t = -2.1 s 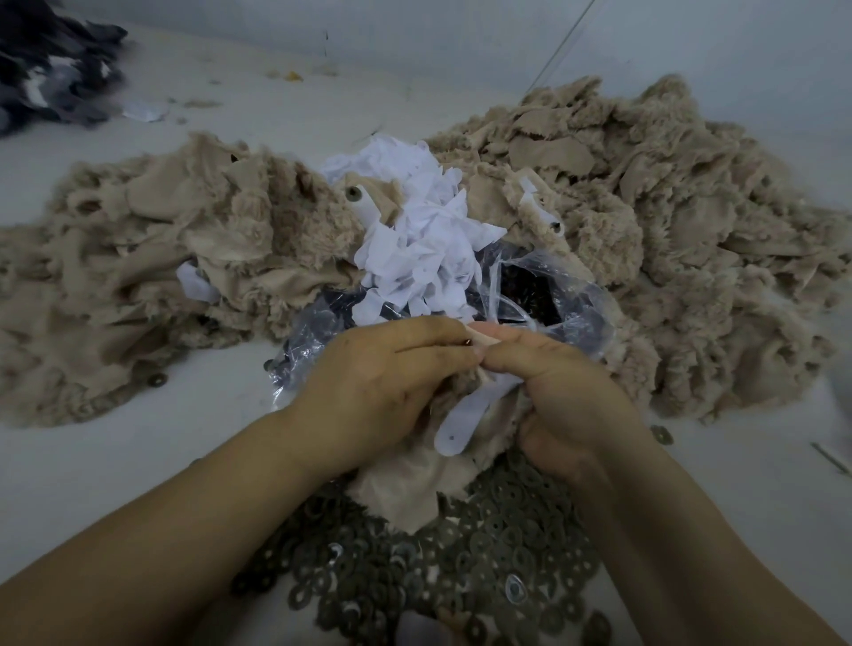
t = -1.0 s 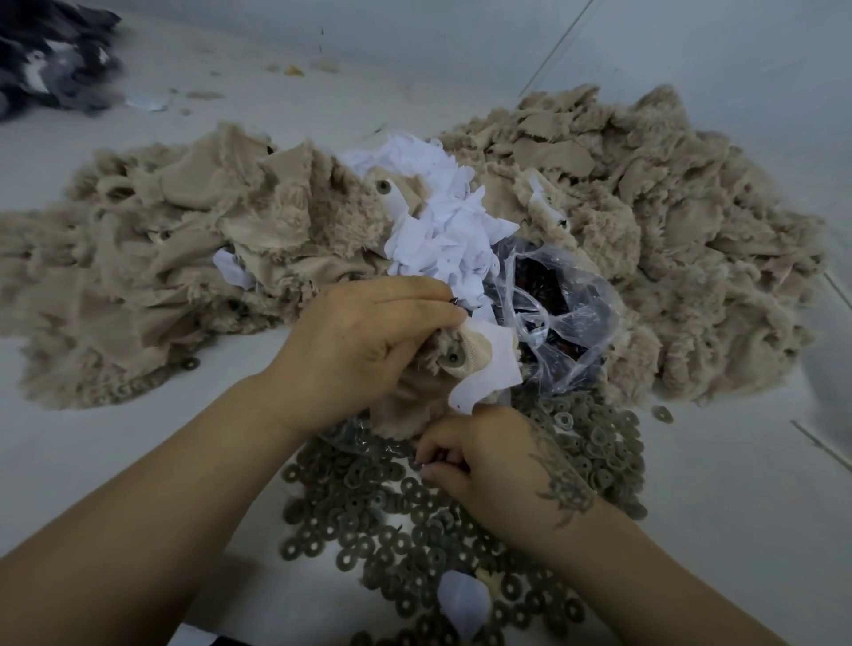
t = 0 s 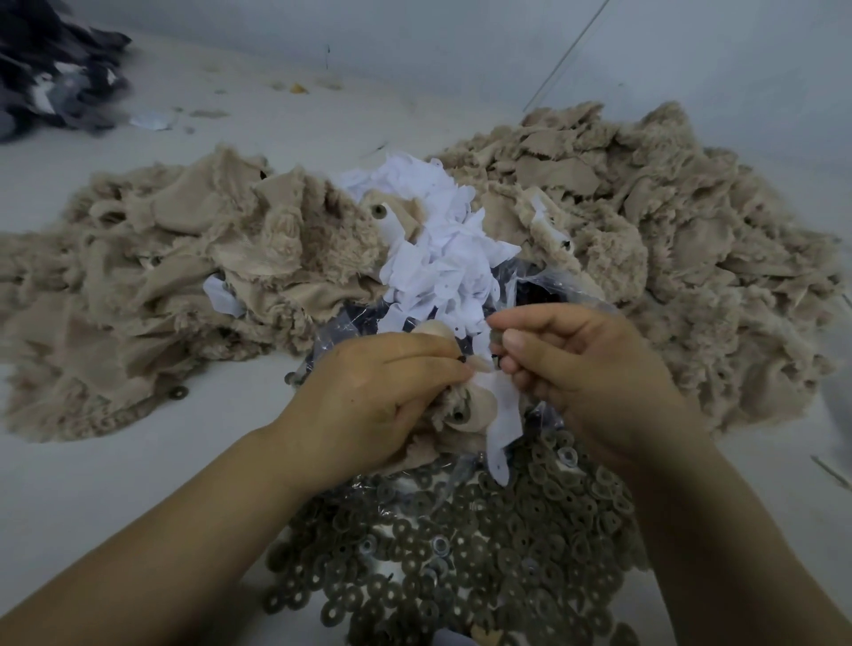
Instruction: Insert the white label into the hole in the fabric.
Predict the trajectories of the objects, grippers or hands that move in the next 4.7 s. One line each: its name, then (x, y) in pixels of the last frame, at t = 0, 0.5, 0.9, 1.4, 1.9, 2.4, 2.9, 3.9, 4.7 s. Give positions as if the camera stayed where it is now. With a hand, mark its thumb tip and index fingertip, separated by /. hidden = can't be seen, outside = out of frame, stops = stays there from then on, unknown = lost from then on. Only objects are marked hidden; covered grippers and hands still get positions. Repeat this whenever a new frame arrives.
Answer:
beige plush fabric piece with white label: (455, 413) (456, 405) (449, 410) (455, 416) (452, 391) (467, 375) (480, 383) (476, 412) (473, 400)
small dark washer: (497, 342) (462, 341) hidden hidden hidden hidden hidden hidden hidden
left hand: (435, 369)/(458, 364) (456, 359)/(455, 351) (459, 353)/(457, 336) (463, 362)/(438, 364) (446, 312)/(439, 309) (421, 298)/(423, 300) (537, 333)/(504, 325) (467, 362)/(478, 361) (455, 338)/(453, 358)
right hand: (501, 342)/(491, 325) (474, 340)/(463, 333) (468, 351)/(463, 318) (465, 361)/(465, 331) (533, 289)/(536, 354) (505, 310)/(513, 376) (474, 372)/(459, 355) (479, 329)/(441, 343) (479, 331)/(436, 340)

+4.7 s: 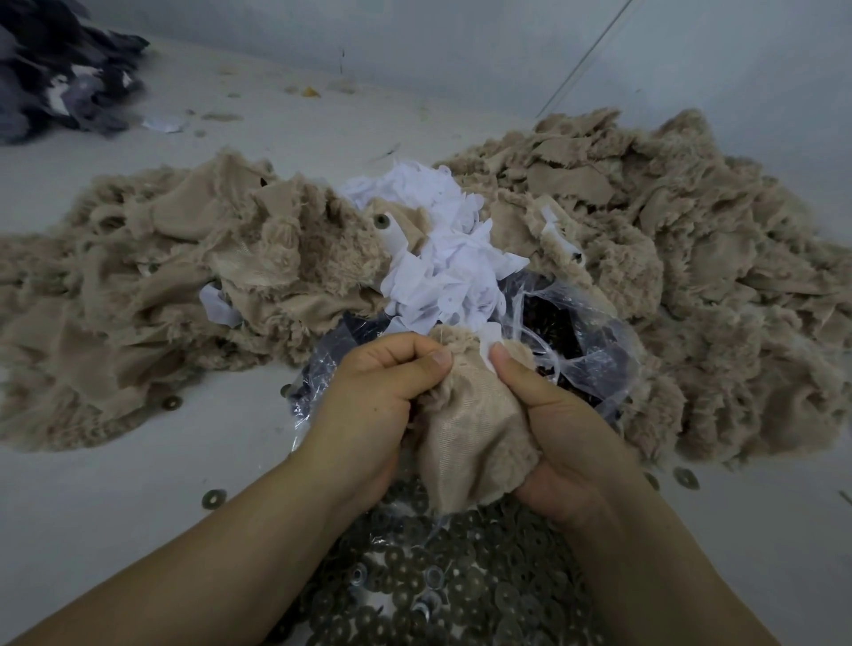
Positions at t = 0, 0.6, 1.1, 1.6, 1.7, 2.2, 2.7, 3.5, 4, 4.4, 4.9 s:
beige plush fabric piece with white label: (473, 424) (487, 437) (484, 436) (484, 439) (483, 437) (436, 382) (401, 357) (402, 382) (445, 414) (452, 412) (474, 423)
left hand: (455, 358)/(453, 379) (484, 362)/(467, 386) (478, 388)/(464, 392) (472, 384)/(458, 375) (472, 385)/(462, 374) (410, 348)/(404, 340) (365, 316)/(362, 312) (384, 344)/(380, 338) (430, 365)/(424, 361) (449, 370)/(439, 361) (473, 379)/(457, 387)
right hand: (482, 350)/(437, 357) (474, 359)/(451, 369) (474, 361)/(438, 373) (466, 366)/(428, 376) (465, 365)/(430, 373) (497, 411)/(490, 421) (461, 404)/(457, 406) (433, 400)/(432, 389) (458, 376)/(422, 369) (462, 374)/(435, 352) (481, 398)/(486, 413)

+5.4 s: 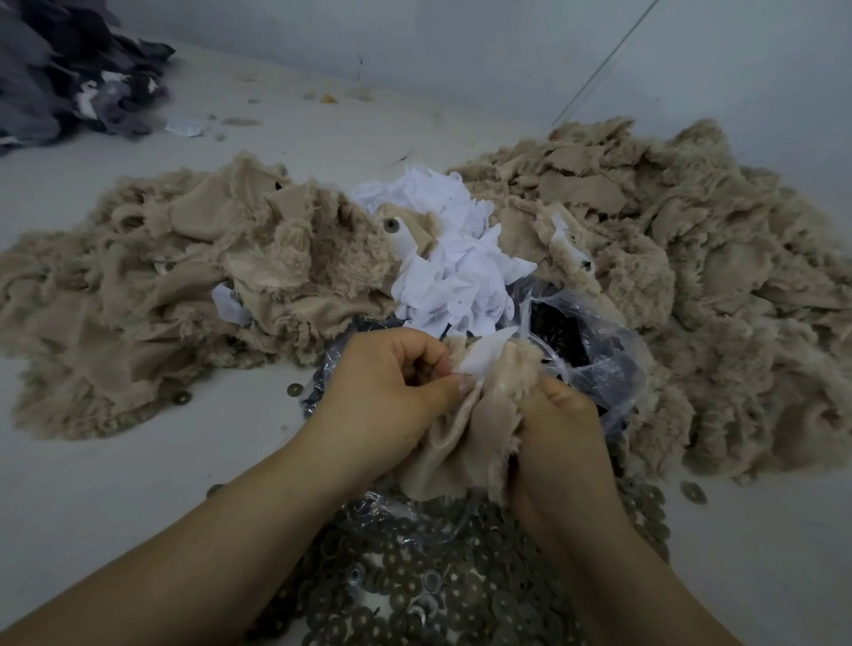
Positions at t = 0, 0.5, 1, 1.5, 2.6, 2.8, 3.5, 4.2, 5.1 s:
beige plush fabric piece with white label: (477, 424) (475, 425) (476, 431) (460, 427) (463, 438) (463, 437) (470, 438) (478, 441) (463, 447)
left hand: (470, 380)/(456, 388) (469, 398)/(461, 378) (464, 371)/(466, 364) (448, 344)/(452, 357) (453, 380)/(453, 368) (454, 384)/(457, 375) (458, 385)/(457, 391) (464, 390)/(472, 386) (442, 381)/(474, 348)
right hand: (487, 376)/(469, 405) (494, 364)/(467, 374) (497, 359)/(466, 368) (472, 379)/(461, 372) (480, 378)/(459, 367) (475, 378)/(457, 377) (468, 385)/(463, 382) (471, 390)/(458, 390) (467, 395)/(460, 401)

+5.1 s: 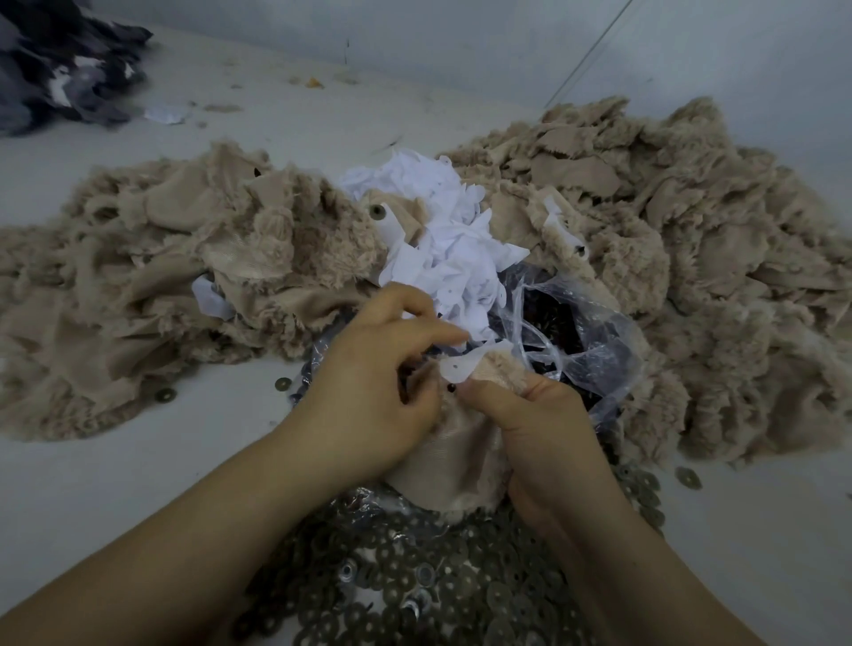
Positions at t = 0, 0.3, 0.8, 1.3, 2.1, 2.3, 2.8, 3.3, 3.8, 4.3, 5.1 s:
beige plush fabric piece with white label: (455, 440) (457, 445) (458, 445) (462, 444) (468, 453) (463, 451) (392, 446) (412, 437) (414, 456) (423, 461) (476, 485)
left hand: (432, 372)/(464, 338) (455, 371)/(467, 368) (441, 394)/(454, 388) (440, 398)/(452, 395) (449, 406)/(451, 399) (438, 396)/(450, 392) (369, 380)/(383, 369) (375, 382)/(388, 368) (386, 398)/(397, 384) (398, 402)/(412, 389) (441, 421)/(448, 416)
right hand: (458, 387)/(451, 393) (454, 385)/(446, 383) (455, 386)/(453, 392) (459, 381)/(448, 390) (453, 387)/(444, 382) (450, 389)/(434, 380) (413, 517)/(447, 512) (467, 438)/(470, 446) (431, 518)/(472, 499) (452, 481)/(462, 483) (468, 379)/(470, 383)

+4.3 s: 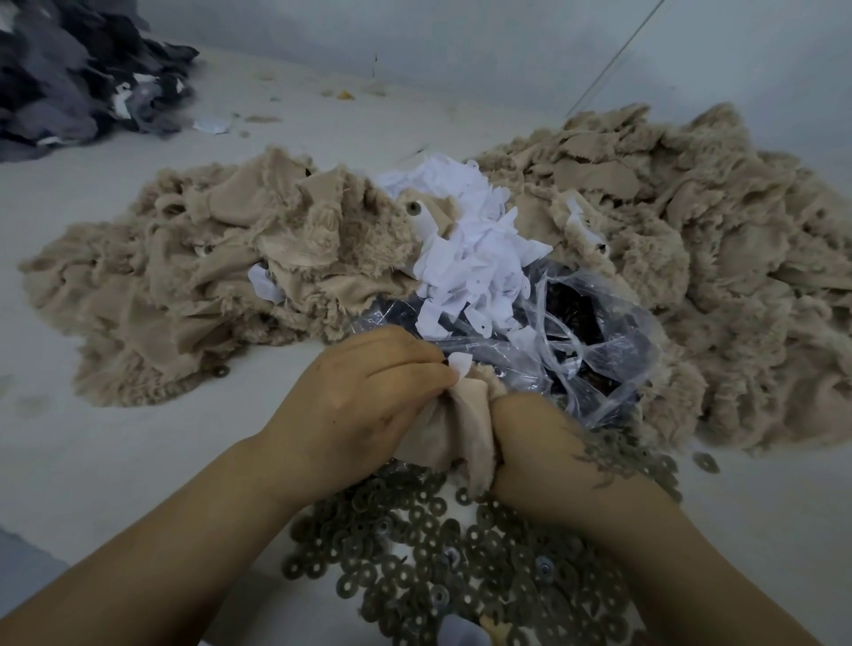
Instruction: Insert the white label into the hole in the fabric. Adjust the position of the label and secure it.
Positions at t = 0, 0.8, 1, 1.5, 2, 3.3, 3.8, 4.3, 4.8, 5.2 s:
beige plush fabric piece with white label: (457, 424) (502, 450) (501, 455) (499, 441) (505, 442) (495, 433) (490, 375) (320, 278) (354, 341) (354, 341)
small dark washer: hidden hidden hidden hidden hidden hidden (479, 313) (371, 254) (366, 332) (366, 332)
left hand: (435, 371)/(447, 360) (472, 392)/(479, 388) (476, 389)/(479, 387) (482, 373)/(473, 354) (471, 361)/(458, 377) (473, 363)/(458, 386) (479, 329)/(484, 312) (416, 343)/(421, 341) (559, 341)/(582, 326) (608, 271)/(594, 282)
right hand: (478, 455)/(489, 453) (499, 350)/(501, 355) (499, 353)/(475, 357) (484, 359)/(467, 384) (487, 352)/(510, 386) (493, 346)/(511, 380) (498, 342)/(486, 364) (506, 342)/(504, 323) (656, 334)/(664, 316) (621, 346)/(603, 337)

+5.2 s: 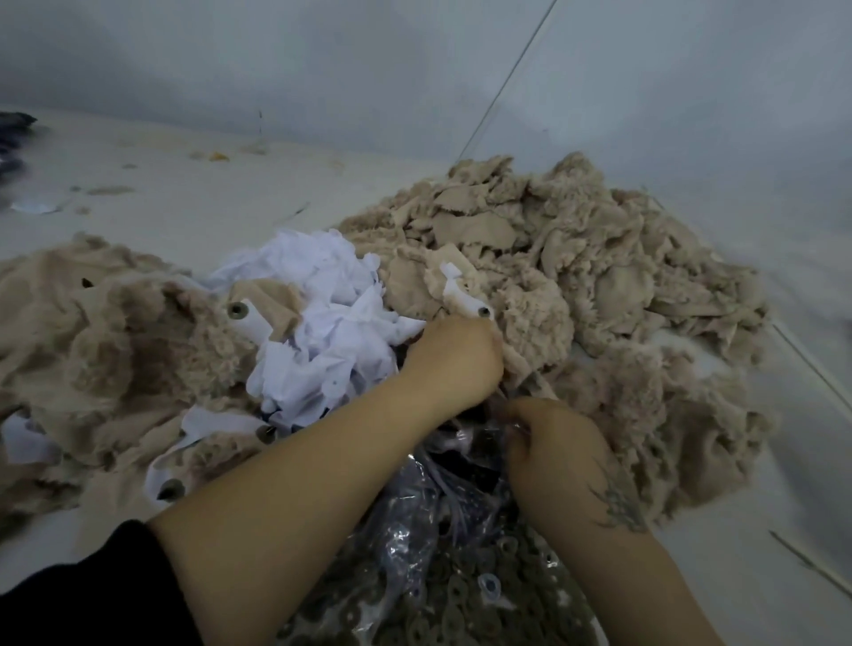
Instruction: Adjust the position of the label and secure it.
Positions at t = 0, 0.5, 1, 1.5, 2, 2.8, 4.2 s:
beige plush fabric piece with white label: (473, 304) (464, 378) (460, 410) (447, 434) (448, 441) (446, 452) (451, 472)
left hand: (487, 339)/(477, 350) (477, 434)/(506, 426) (442, 413)/(445, 410) (435, 409)/(445, 396) (431, 419)/(442, 408) (443, 435)/(444, 400) (439, 431)/(480, 417)
right hand: (511, 424)/(493, 412) (504, 388)/(521, 346) (485, 402)/(487, 400) (484, 405)/(504, 360) (500, 399)/(498, 381) (496, 401)/(488, 391) (493, 399)/(481, 400)

